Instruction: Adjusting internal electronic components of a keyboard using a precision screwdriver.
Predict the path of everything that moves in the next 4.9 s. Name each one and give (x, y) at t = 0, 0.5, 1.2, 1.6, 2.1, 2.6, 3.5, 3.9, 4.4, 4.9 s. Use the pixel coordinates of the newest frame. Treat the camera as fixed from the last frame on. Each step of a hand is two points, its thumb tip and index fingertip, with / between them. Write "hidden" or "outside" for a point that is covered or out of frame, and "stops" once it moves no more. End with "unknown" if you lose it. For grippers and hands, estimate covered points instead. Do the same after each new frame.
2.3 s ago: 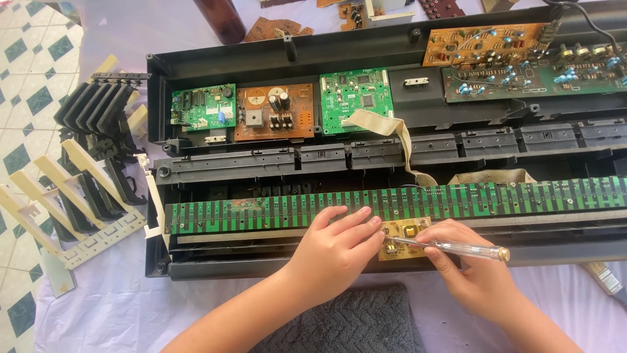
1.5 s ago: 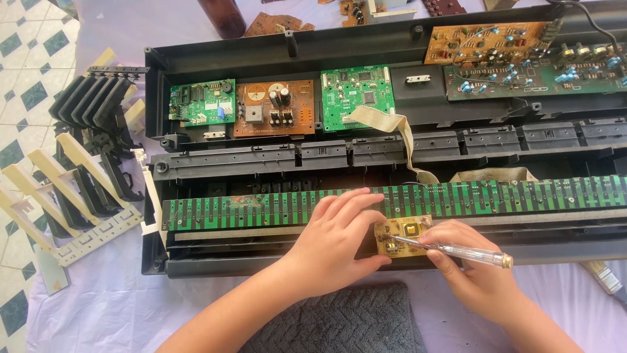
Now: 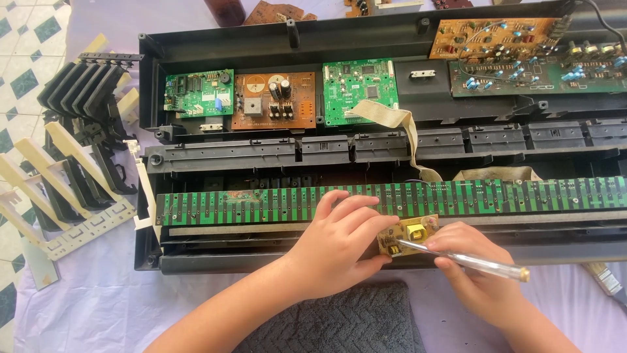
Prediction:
right hand: (439, 260)/(429, 250) (446, 259)/(436, 251) (448, 260)/(437, 252) (445, 260)/(431, 252) (442, 257)/(426, 250) (438, 258)/(426, 251) (439, 260)/(425, 254) (437, 260)/(423, 248) (455, 251)/(438, 245) (451, 262)/(435, 254)

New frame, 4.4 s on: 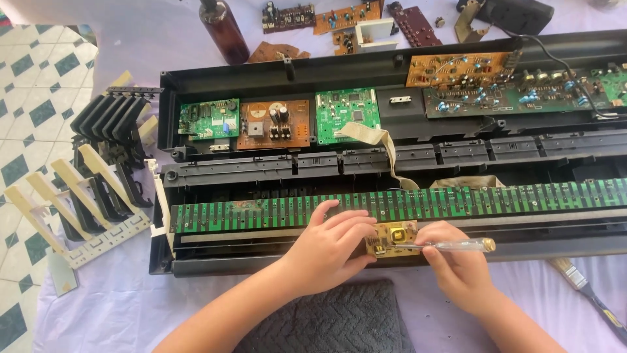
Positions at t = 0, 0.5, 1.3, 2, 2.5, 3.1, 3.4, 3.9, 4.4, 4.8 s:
clear-handled screwdriver: (444, 246) (442, 255) (449, 259) (443, 249) (477, 245) (470, 243) (475, 241) (472, 238) stops
right hand: (429, 247)/(417, 245) (427, 257)/(414, 252) (435, 260)/(422, 254) (427, 251)/(416, 247) (461, 244)/(451, 240) (451, 238)/(442, 238) stops

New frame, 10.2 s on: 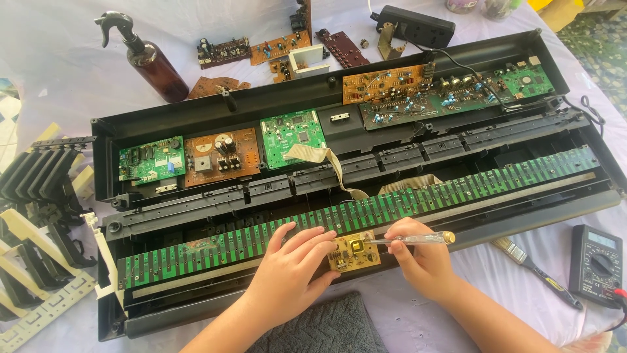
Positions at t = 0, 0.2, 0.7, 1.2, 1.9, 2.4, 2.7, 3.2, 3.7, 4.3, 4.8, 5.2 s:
clear-handled screwdriver: (410, 239) (410, 239) (408, 239) (408, 233) (404, 229) (405, 237) (406, 239) (405, 241) (406, 240) (404, 239) (419, 241) (425, 238)
left hand: (336, 272)/(334, 250) (336, 272)/(334, 250) (337, 273)/(335, 250) (338, 271)/(329, 252) (330, 259)/(328, 259) (332, 258)/(330, 258) (329, 257)/(324, 263) (330, 261)/(324, 260) (322, 260)/(327, 260) (328, 261)/(333, 245) (334, 270)/(334, 260) (333, 266)/(330, 262)
right hand: (397, 241)/(387, 239) (396, 242)/(387, 239) (394, 240)/(385, 238) (394, 234)/(386, 237) (391, 233)/(385, 233) (389, 236)/(384, 235) (388, 239)/(384, 237) (387, 239)/(383, 237) (386, 240)/(383, 239) (386, 240)/(381, 238) (406, 243)/(394, 241) (414, 239)/(403, 238)

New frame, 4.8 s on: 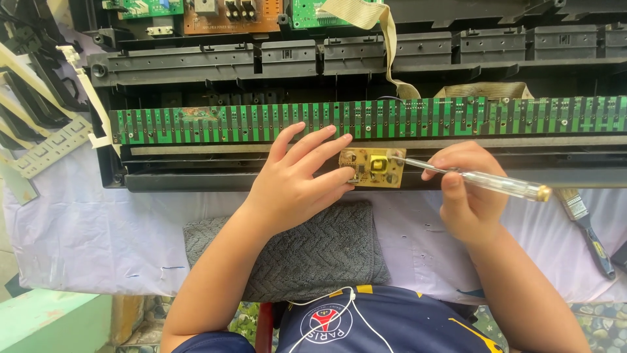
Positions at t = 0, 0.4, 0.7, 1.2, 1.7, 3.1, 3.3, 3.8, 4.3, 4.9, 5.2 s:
clear-handled screwdriver: (468, 176) (479, 176) (486, 169) (488, 169) (487, 167) (486, 168) (484, 169) (483, 153) (485, 148) (487, 152) (485, 156)
left hand: (348, 181)/(352, 171) (349, 178)/(347, 174) (345, 179)/(354, 156) (342, 180)/(353, 158) stops
right hand: (451, 175)/(434, 168) (464, 174)/(448, 168) (473, 169)/(453, 163) (477, 166)/(459, 163) (473, 159)/(461, 160) (474, 163)/(455, 163) (471, 166)/(452, 163) (477, 149)/(456, 152) (479, 143)/(455, 151) (488, 148)/(463, 153) (481, 154)/(457, 156)

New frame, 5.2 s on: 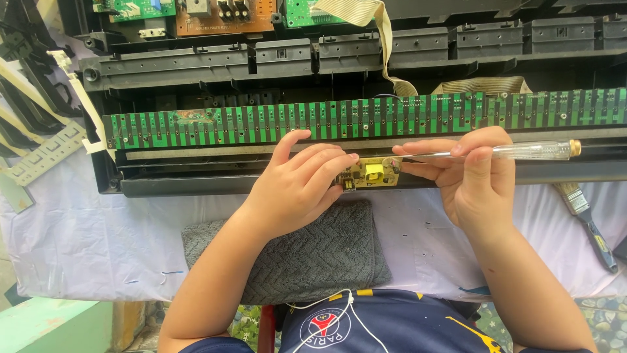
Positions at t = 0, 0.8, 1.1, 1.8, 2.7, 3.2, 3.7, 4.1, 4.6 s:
right hand: (484, 150)/(459, 152) (477, 140)/(455, 146) (477, 137)/(454, 147) (491, 138)/(464, 147) (474, 138)/(457, 148) (482, 139)/(460, 149) (481, 147)/(457, 152) (478, 146)/(456, 150) (474, 148)/(455, 150)

